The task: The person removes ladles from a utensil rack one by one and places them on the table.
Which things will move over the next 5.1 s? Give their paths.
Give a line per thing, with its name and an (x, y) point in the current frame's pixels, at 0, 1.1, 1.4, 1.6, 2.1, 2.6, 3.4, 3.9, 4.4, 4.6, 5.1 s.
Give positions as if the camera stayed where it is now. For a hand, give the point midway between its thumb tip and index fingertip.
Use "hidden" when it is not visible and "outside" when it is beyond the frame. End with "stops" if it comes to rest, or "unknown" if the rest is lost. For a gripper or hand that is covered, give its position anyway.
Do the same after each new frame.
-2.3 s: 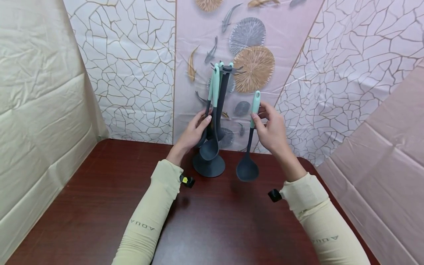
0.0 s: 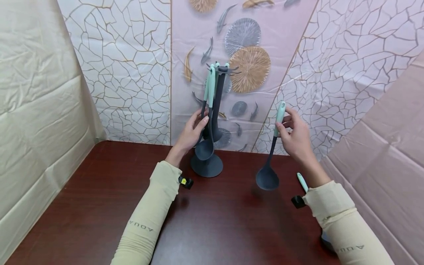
gray ladle with mint handle: (273, 146) (282, 160) (284, 165) (283, 170) (284, 177) (284, 187) (287, 194) (292, 199) (294, 204) (294, 206) (296, 208)
right hand: (282, 115) (288, 125) (287, 131) (285, 135) (282, 142) (281, 150) (282, 160) (285, 166) (285, 171) stops

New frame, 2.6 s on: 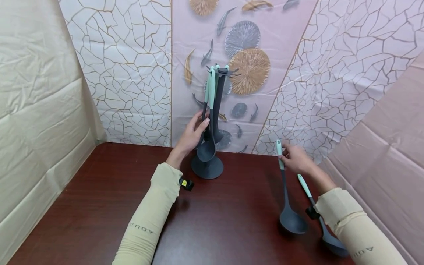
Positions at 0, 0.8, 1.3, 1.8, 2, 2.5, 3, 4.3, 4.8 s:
gray ladle with mint handle: (285, 188) (284, 195) (287, 201) (289, 206) (288, 208) (290, 210) (290, 211) stops
right hand: (281, 151) (282, 161) (285, 167) (286, 173) (286, 174) (286, 175) (286, 177) (285, 182) (285, 182)

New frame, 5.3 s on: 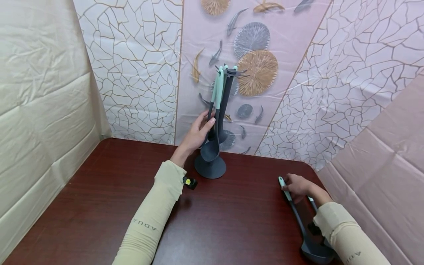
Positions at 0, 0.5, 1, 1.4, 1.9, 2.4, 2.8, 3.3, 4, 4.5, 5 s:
right hand: (287, 184) (285, 178) (280, 172) (276, 166) (269, 159) (264, 154) (262, 149) (256, 142) (248, 135) (243, 130) (236, 124)

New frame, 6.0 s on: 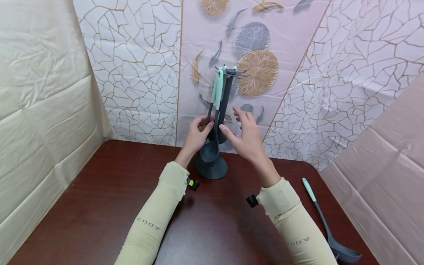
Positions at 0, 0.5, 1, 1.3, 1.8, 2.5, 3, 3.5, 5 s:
gray ladle with mint handle: (217, 116) (217, 116) (222, 118) (226, 119) (225, 119) (227, 119) (228, 120) (231, 121) (240, 125)
left hand: (218, 120) (221, 124) (224, 127) (223, 126) (221, 126) (219, 118) (214, 112) stops
right hand: (230, 116) (229, 112) (232, 106) (233, 103) (233, 100) (235, 99) (236, 99) (238, 100) (247, 103)

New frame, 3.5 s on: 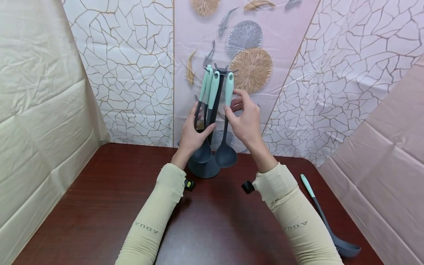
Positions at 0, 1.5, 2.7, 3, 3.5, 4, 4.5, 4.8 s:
gray ladle with mint handle: (227, 120) (236, 124) (246, 130) (249, 133) (253, 139) (254, 146) (258, 156) (260, 162)
right hand: (232, 99) (242, 102) (251, 107) (254, 110) (257, 116) (259, 123) (261, 130) (264, 136)

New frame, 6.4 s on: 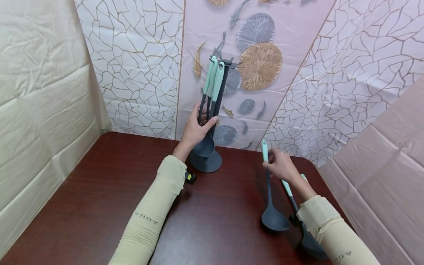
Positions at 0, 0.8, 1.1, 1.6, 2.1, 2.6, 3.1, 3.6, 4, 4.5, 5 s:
gray ladle with mint handle: (269, 186) (269, 198) (270, 201) (270, 205) (270, 210) stops
right hand: (268, 157) (266, 169) (266, 171) (266, 173) (265, 177) (265, 177) (265, 175) (266, 171) (265, 169) (264, 161) (261, 149)

